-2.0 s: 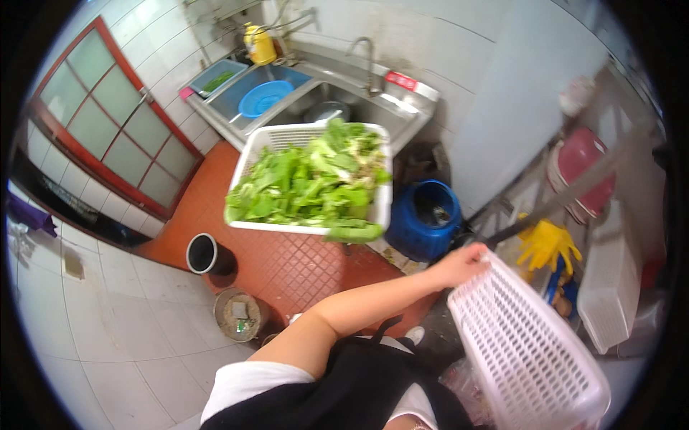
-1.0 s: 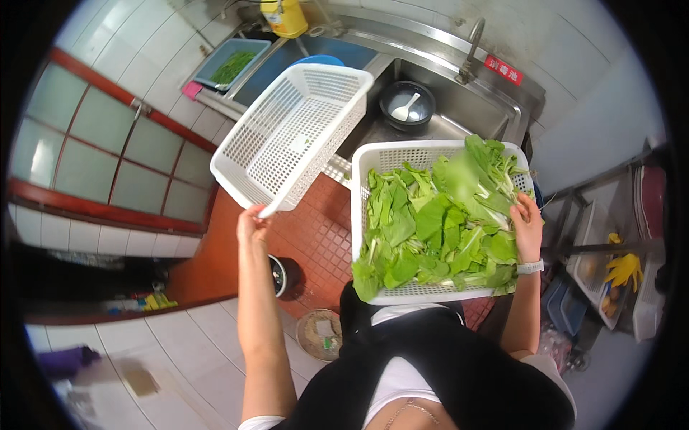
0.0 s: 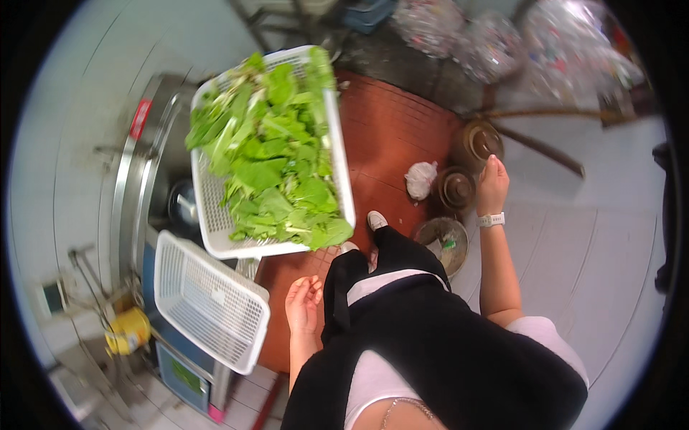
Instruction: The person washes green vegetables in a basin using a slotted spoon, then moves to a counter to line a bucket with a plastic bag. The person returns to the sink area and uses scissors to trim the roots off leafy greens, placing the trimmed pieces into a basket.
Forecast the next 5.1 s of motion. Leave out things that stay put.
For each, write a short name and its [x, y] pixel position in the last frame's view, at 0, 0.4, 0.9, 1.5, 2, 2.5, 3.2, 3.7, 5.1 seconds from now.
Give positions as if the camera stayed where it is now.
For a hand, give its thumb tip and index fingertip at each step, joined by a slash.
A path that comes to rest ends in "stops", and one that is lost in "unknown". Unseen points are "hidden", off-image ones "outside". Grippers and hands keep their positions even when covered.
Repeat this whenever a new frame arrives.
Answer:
left hand: [306, 282]/[308, 279] [326, 284]/[331, 282] [386, 379]/[387, 379] [422, 425]/[421, 422] outside [516, 385]/[516, 384] [560, 414]/[560, 413] [555, 399]/[555, 400] outside
right hand: [492, 157]/[485, 168] [484, 320]/[475, 324] outside/[375, 429] outside outside outside outside outside outside

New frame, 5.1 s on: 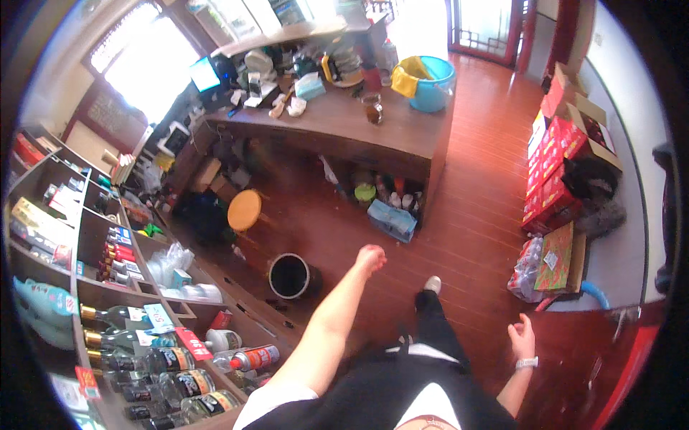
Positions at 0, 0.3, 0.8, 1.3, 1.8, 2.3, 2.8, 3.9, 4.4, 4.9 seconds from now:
wooden drawer: [371, 172] [371, 172] [370, 172] [356, 183] [350, 175] stops
roll of yellow plastic bags: hidden hidden hidden [356, 149] [356, 149] [364, 160] [350, 136] [380, 151] [386, 167] [383, 165]
yellow printed plastic bag: hidden hidden hidden hidden hidden hidden hidden [338, 169] [283, 177] [330, 247]
left hand: [382, 251]/[383, 250] [365, 202]/[366, 203] [373, 171]/[366, 177] [357, 200]/[355, 205] [360, 167]/[365, 161] [361, 173]/[367, 163] [359, 150]/[358, 148] [330, 167]/[337, 157] [247, 191]/[249, 180] [304, 260]/[307, 255]
right hand: [510, 328]/[522, 315] [487, 229]/[493, 215] [424, 193]/[433, 186] [391, 204]/[393, 189] [384, 210]/[389, 205] [378, 199]/[382, 198] [366, 161]/[377, 144] [377, 188]/[376, 168] [383, 205]/[393, 192] [357, 233]/[363, 245]

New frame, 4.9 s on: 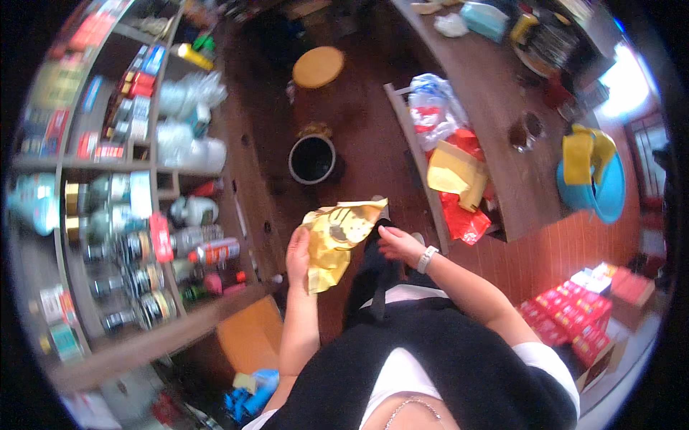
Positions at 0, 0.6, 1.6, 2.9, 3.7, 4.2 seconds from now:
yellow printed plastic bag: [339, 236] [313, 271] [342, 266] [310, 280] [301, 264] [306, 274]
left hand: [304, 230]/[312, 225] [296, 300]/[304, 297] [322, 289]/[324, 290] [266, 288]/[278, 279] [267, 280]/[272, 280] [266, 285]/[272, 280]
right hand: [381, 231]/[379, 236] [313, 259]/[294, 270] [332, 278]/[325, 265] [350, 233]/[340, 254] [324, 247]/[339, 221] [325, 256]/[332, 249]

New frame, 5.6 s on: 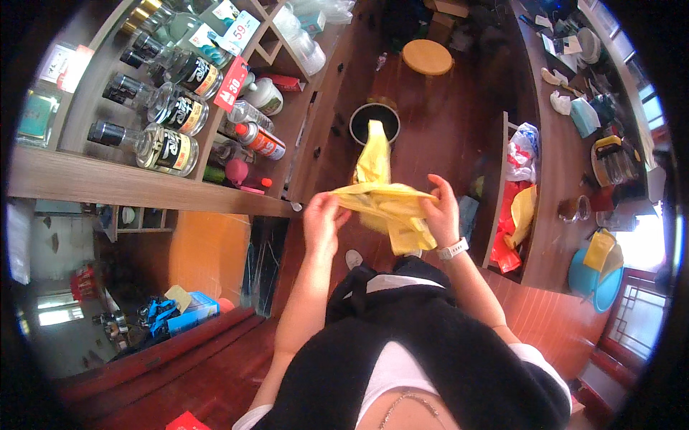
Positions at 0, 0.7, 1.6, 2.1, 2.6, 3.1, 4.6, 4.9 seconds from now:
yellow printed plastic bag: [382, 199] [365, 199] [426, 201] [430, 196] [439, 180] [426, 138] [456, 71] [448, 82]
left hand: [335, 195]/[336, 194] [263, 188]/[271, 187] [320, 179]/[325, 173] [316, 151]/[317, 155] [407, 181]/[411, 184] [372, 122]/[375, 123] [429, 93]/[434, 79] [440, 49]/[434, 58]
right hand: [421, 202]/[428, 179] [460, 185]/[449, 177] [494, 210]/[485, 210] [515, 225]/[513, 224] [450, 202]/[459, 200] [481, 153]/[487, 153] [453, 79]/[444, 78] [456, 83]/[448, 82]

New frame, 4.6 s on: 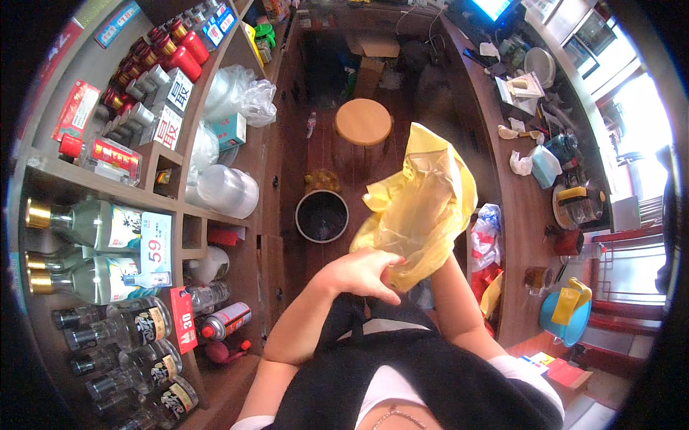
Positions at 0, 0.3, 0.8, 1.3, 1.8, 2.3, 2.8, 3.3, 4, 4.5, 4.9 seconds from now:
yellow printed plastic bag: [420, 210] [412, 223] [424, 218] [415, 232] [358, 233] [349, 219] [326, 231] [336, 235] [328, 227] [351, 249] [341, 240]
black bucket with white rim: [322, 216] [322, 216] [322, 216] [322, 216] [322, 216] [322, 216] [322, 216] [322, 216] [326, 218] [347, 244] [341, 237]
left hand: [398, 284]/[399, 248] [404, 203]/[396, 209] [367, 263]/[364, 260] [379, 224]/[380, 221] [282, 201]/[282, 198] [347, 251]/[335, 230] [312, 252]/[312, 247] [308, 227]/[300, 225] [306, 233]/[309, 236] [324, 256]/[327, 263] [313, 239]/[309, 251]
right hand: [412, 205]/[401, 198] [416, 205]/[405, 199] [447, 184]/[438, 180] [442, 182]/[429, 179] [445, 235]/[452, 224] [358, 189]/[347, 194] [345, 207]/[356, 208] [359, 212]/[364, 213] [359, 204]/[360, 207] [377, 224]/[380, 225] [362, 213]/[361, 212]

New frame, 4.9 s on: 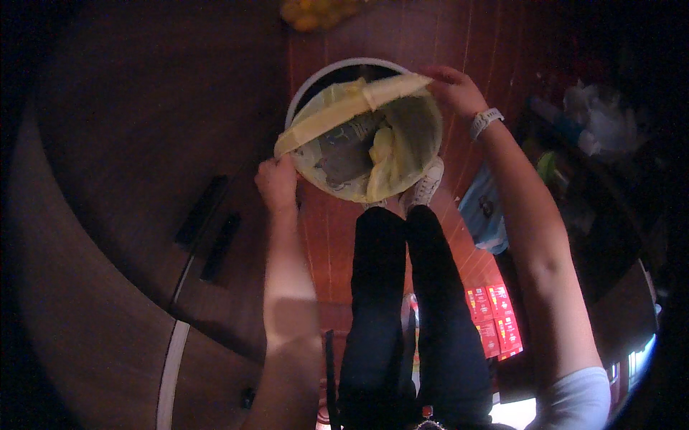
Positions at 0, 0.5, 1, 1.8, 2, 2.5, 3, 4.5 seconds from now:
wooden drawer: [597, 318] [597, 318] [597, 318] [597, 318] [597, 318] [597, 318] [571, 347] hidden
roll of yellow plastic bags: [570, 377] [570, 377] [570, 377] [570, 377] [561, 371] [554, 333] [561, 372] hidden
yellow printed plastic bag: [364, 138] [368, 147] [373, 165] [390, 174] [390, 174] [390, 174] [390, 174] hidden
yellow printed plastic bag: hidden hidden hidden [557, 391] [553, 403] outside outside [189, 412]
black bucket with white rim: [364, 129] [370, 143] [397, 178] [390, 174] [390, 174] [390, 174] [390, 174] hidden
left hand: [292, 144]/[286, 162] [300, 113]/[303, 137] [322, 199]/[300, 183] [544, 410]/[548, 391] [543, 423]/[548, 414] outside outside [206, 414]/[207, 412]
right hand: [427, 84]/[421, 75] [401, 81]/[417, 81] [509, 272]/[526, 255] [536, 410]/[553, 396] [544, 380]/[559, 357] [549, 334]/[551, 316] [525, 373]/[545, 376] [157, 407]/[159, 404]

